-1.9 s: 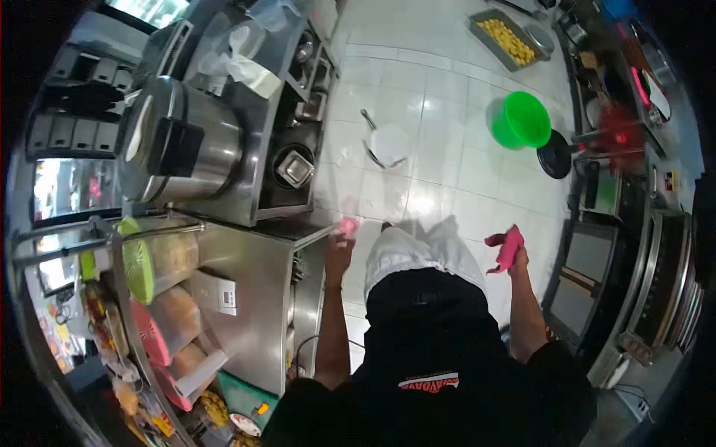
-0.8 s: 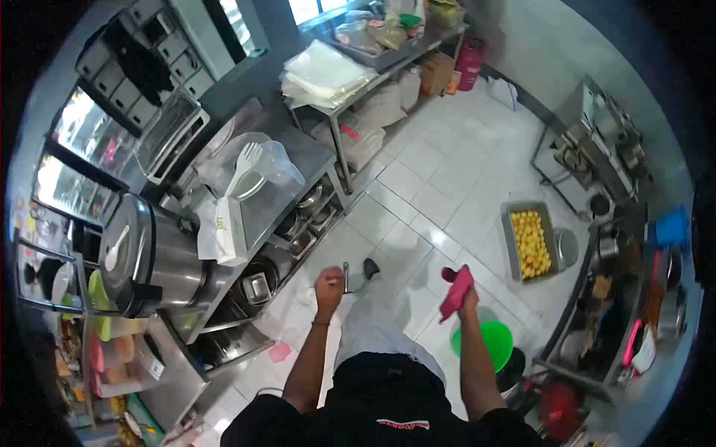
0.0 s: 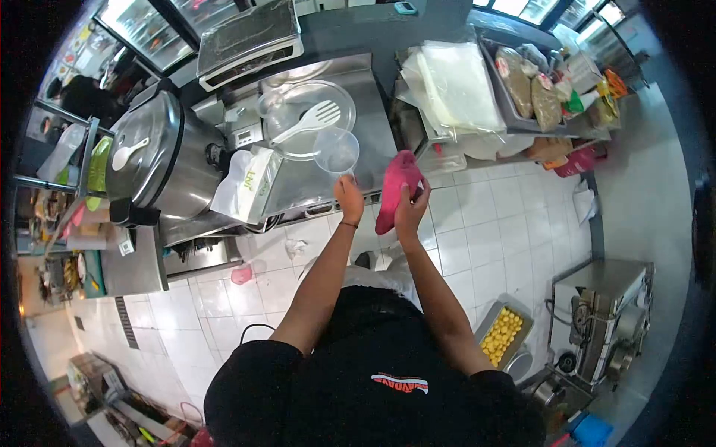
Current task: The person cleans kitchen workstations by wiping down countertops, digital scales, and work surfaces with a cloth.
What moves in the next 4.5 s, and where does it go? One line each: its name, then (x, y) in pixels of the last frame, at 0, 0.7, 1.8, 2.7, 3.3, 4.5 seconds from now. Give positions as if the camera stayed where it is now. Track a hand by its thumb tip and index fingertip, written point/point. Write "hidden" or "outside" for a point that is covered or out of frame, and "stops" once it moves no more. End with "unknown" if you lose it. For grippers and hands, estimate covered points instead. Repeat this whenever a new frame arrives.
pink cleaning cloth: (398, 186) (387, 150) (361, 181) (385, 187) (387, 180) (336, 168)
clear plastic measuring jug: (337, 151) (326, 156) (289, 195) (352, 158) (354, 162) (292, 164)
left hand: (345, 174)/(351, 182) (340, 176)/(339, 180) (306, 222)/(305, 223) (357, 184)/(356, 188) (358, 189)/(355, 190) (303, 190)/(302, 189)
right hand: (406, 184)/(419, 176) (382, 166)/(386, 145) (362, 198)/(346, 190) (396, 190)/(401, 190) (395, 172)/(396, 173) (322, 202)/(315, 188)

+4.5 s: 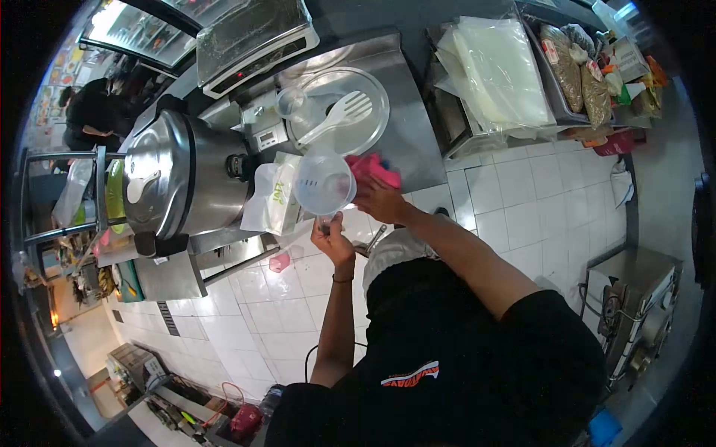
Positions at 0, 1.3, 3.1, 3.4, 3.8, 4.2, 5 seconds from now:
pink cleaning cloth: (373, 172) (426, 143) (489, 208) (481, 204) (302, 6) (219, 47) (207, 58)
clear plastic measuring jug: (323, 184) (365, 164) (372, 160) stops
left hand: (339, 214)/(337, 212) (371, 196)/(368, 195) (374, 214)/(359, 206) (341, 206)/(334, 205) (326, 189)/(323, 190) stops
right hand: (360, 210)/(351, 195) (412, 153)/(410, 143) (486, 193)/(486, 189) (502, 187)/(485, 181) (302, 7)/outside (210, 64)/(206, 47) (208, 67)/(200, 58)

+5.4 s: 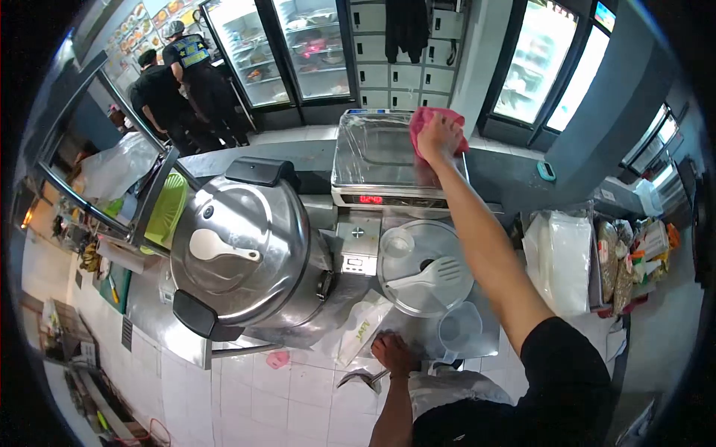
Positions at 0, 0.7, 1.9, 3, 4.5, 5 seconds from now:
pink cleaning cloth: (437, 130) (421, 141) (504, 328) (607, 393) (639, 282) (642, 273)
left hand: (399, 336)/(391, 335) (398, 337)/(389, 336) (409, 337)/(400, 339) (475, 376)/(471, 371) (637, 294)/(633, 290) (644, 286)/(642, 282)
right hand: (425, 126)/(433, 116) (412, 141)/(412, 125) (497, 336)/(507, 322) (607, 401)/(608, 390) (635, 288)/(639, 279) (638, 282)/(640, 270)

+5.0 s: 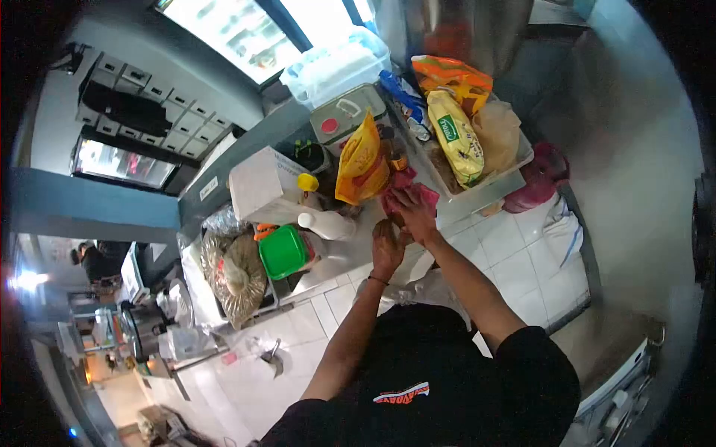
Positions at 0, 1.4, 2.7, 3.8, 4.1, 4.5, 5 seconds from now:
pink cleaning cloth: (407, 197) (497, 195) (425, 237) (393, 253) (423, 245) (331, 267) (409, 243)
left hand: (404, 230)/(397, 222) (391, 250)/(364, 247) (385, 265)/(370, 257) (325, 293)/(310, 287) (322, 287)/(312, 285) (318, 285)/(315, 287) (324, 282)/(319, 287)
right hand: (397, 221)/(390, 199) (489, 209)/(495, 191) (421, 246)/(413, 237) (388, 259)/(385, 252) (412, 244)/(416, 233) (335, 295)/(325, 285) (411, 255)/(403, 244)

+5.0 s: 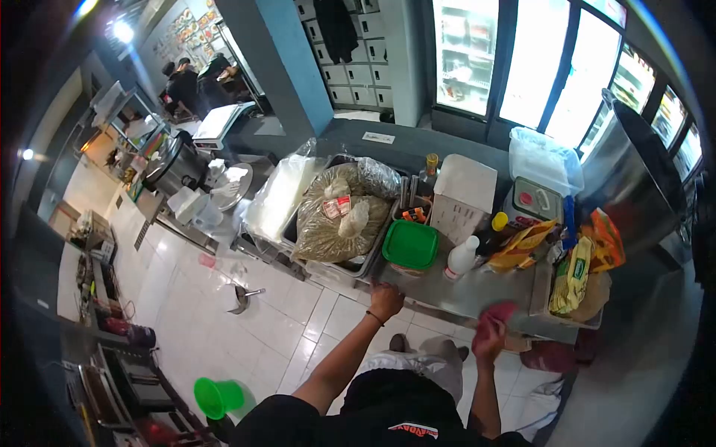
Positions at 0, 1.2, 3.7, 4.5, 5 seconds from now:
pink cleaning cloth: (493, 321) (509, 297) (571, 345) (578, 352) (576, 321)
left hand: (404, 294)/(394, 294) (407, 302)/(393, 292) (462, 316)/(438, 294) (537, 332)/(534, 335) (542, 326)/(539, 329)
right hand: (486, 330)/(489, 318) (498, 307)/(502, 297) (581, 334)/(576, 338) (592, 343)/(588, 340) (573, 330)/(572, 322)

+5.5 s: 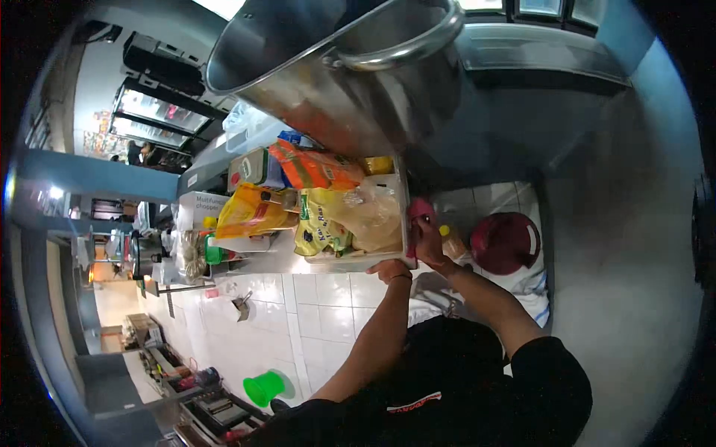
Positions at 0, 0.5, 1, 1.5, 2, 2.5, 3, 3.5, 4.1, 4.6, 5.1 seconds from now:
pink cleaning cloth: (418, 223) (428, 252) (437, 279) (434, 261) (430, 262) (346, 288) (289, 278) (293, 277) (304, 266) (297, 256) (282, 263)
left hand: (366, 271)/(390, 266) (364, 228)/(363, 243) (369, 252)/(371, 260) (400, 250)/(401, 250) (355, 257)/(363, 255) (272, 285)/(283, 286) (158, 326)/(158, 324) (146, 302)/(146, 292) (142, 319)/(142, 305) (240, 285)/(235, 281) (271, 272)/(256, 260)
right hand: (414, 225)/(413, 214) (411, 162)/(412, 159) (441, 258)/(437, 257) (425, 256)/(422, 258) (422, 256)/(430, 249) (337, 277)/(347, 267) (284, 277)/(290, 271) (287, 282)/(295, 280) (295, 261)/(306, 262) (289, 248)/(301, 247) (272, 254)/(279, 249)

